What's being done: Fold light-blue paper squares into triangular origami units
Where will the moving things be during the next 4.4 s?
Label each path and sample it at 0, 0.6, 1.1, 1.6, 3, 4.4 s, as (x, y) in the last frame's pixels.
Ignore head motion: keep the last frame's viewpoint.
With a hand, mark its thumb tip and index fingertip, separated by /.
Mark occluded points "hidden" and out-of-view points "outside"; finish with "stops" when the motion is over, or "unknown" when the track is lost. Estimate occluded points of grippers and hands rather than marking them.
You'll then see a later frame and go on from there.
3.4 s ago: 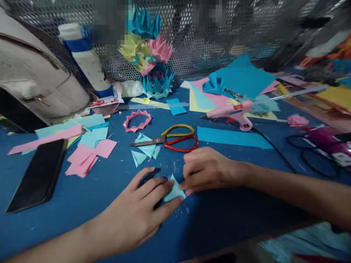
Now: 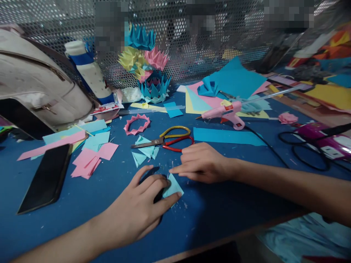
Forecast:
light-blue folded paper triangle: (173, 187) (174, 187) (173, 187) (175, 182) (176, 194) (171, 185)
left hand: (160, 204)/(180, 194) (164, 208)/(181, 194) (162, 208)/(181, 194) (169, 207)/(184, 191) (170, 204)/(179, 198) (165, 209)/(178, 199)
right hand: (181, 176)/(170, 173) (182, 176)/(173, 173) (181, 178)/(173, 174) (179, 178)/(178, 176) (173, 189)/(172, 184) (179, 174)/(172, 172)

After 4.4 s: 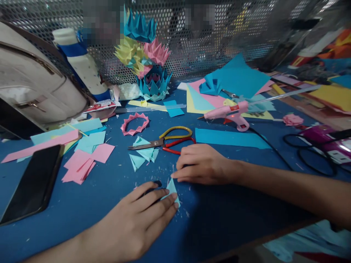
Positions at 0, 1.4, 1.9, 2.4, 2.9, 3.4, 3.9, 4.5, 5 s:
light-blue folded paper triangle: (172, 192) (175, 202) (171, 200) (172, 197) (171, 199) (170, 201) (168, 200) (168, 201) (167, 192)
left hand: (165, 222)/(180, 207) (171, 194)/(170, 197) (169, 189)/(173, 194) (166, 194)/(171, 193) (168, 198)/(168, 198) (165, 200)/(165, 202) (163, 201)/(162, 204) (171, 201)/(166, 198) (164, 212)/(173, 204)
right hand: (180, 180)/(173, 177) (182, 205)/(177, 199) (180, 204)/(176, 202) (181, 197)/(179, 198) (182, 201)/(178, 198) (178, 210)/(177, 196) (171, 198)/(171, 195) (174, 200)/(170, 198) (177, 195)/(175, 195)

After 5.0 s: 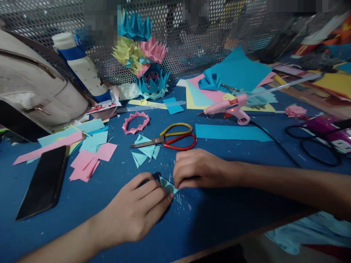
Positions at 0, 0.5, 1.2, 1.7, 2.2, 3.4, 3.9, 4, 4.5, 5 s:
light-blue folded paper triangle: (169, 186) (167, 184) (166, 184) (166, 184) (167, 185) (165, 186) (171, 194) (168, 195) (166, 187) (166, 191)
left hand: (166, 204)/(174, 197) (164, 215)/(174, 200) (159, 219)/(173, 198) (161, 217)/(175, 197) (163, 216)/(174, 196) (163, 215)/(175, 197) (159, 210)/(172, 199) (152, 191)/(164, 189) (164, 176)/(161, 167) (162, 177)/(161, 169)
right hand: (178, 189)/(177, 189) (179, 191)/(176, 191) (177, 191)/(164, 185) (174, 187)/(160, 182) (171, 187)/(160, 182) (159, 172)/(156, 174) (162, 174)/(162, 175) (163, 172)/(162, 174) (170, 192)/(171, 179) (168, 195)/(167, 184)

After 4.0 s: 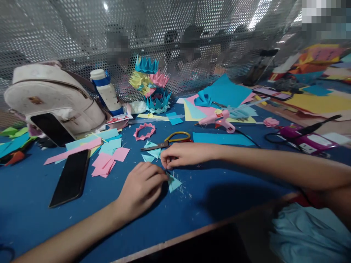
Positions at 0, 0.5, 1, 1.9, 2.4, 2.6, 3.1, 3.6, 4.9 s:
light-blue folded paper triangle: (173, 183) (171, 182) (171, 184) (172, 164) (170, 163) (170, 161) (169, 160) (162, 159) (164, 162)
left hand: (162, 179)/(170, 179) (169, 173)/(166, 166) (168, 173)/(166, 168) (183, 173)/(172, 170) (184, 172)/(172, 167) (180, 163)/(172, 166) (176, 162)/(169, 166) (165, 150)/(159, 164) (170, 156)/(166, 168)
right hand: (169, 168)/(168, 169) (174, 185)/(175, 175) (174, 186)/(172, 179) (172, 170)/(176, 174) (172, 165)/(177, 164) (171, 165)/(176, 164) (169, 167)/(176, 166) (173, 166)/(177, 160) (176, 159)/(176, 162)

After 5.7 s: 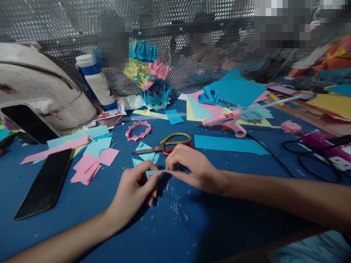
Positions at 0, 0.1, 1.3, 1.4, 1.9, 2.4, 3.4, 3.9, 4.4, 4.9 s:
light-blue folded paper triangle: (155, 174) (155, 174) (154, 171) (154, 171) (155, 173) (155, 173) (130, 150) stops
light-blue paper square: (95, 148) (95, 148) (95, 148) (95, 148) (95, 148) (95, 148) (95, 148) (97, 144) (156, 175) (161, 175)
left hand: (163, 171)/(159, 181) (163, 171)/(159, 181) (161, 166)/(157, 177) (162, 167)/(157, 178) (163, 170)/(157, 180) (161, 170)/(157, 182) (103, 144)/(103, 139) (107, 139)/(107, 135) (142, 174)/(167, 178) (148, 158)/(157, 151)
right hand: (170, 167)/(171, 173) (170, 168)/(171, 173) (166, 168)/(170, 163) (166, 167)/(168, 163) (166, 170)/(168, 164) (166, 169)/(170, 165) (170, 162)/(166, 165) (170, 162)/(166, 166) (165, 173)/(165, 170) (167, 167)/(174, 174)

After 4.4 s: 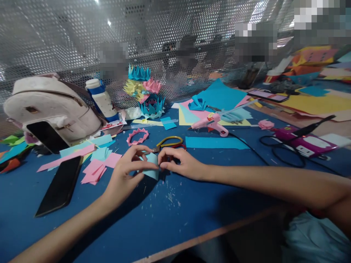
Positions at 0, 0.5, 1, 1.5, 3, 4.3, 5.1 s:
light-blue paper square: (151, 166) (156, 166) (157, 169) (157, 176) (158, 175) (159, 174) (161, 170)
left hand: (141, 168)/(160, 170) (145, 155)/(153, 150) (154, 164)/(154, 161) (154, 170)/(152, 173) (146, 186)/(158, 186) (144, 190)/(159, 187) (151, 184)/(162, 182)
right hand: (159, 165)/(160, 165) (160, 161)/(167, 168) (160, 163)/(160, 164) (162, 169)/(164, 170) (168, 175)/(163, 180) (169, 170)/(164, 175) (172, 170)/(170, 173)

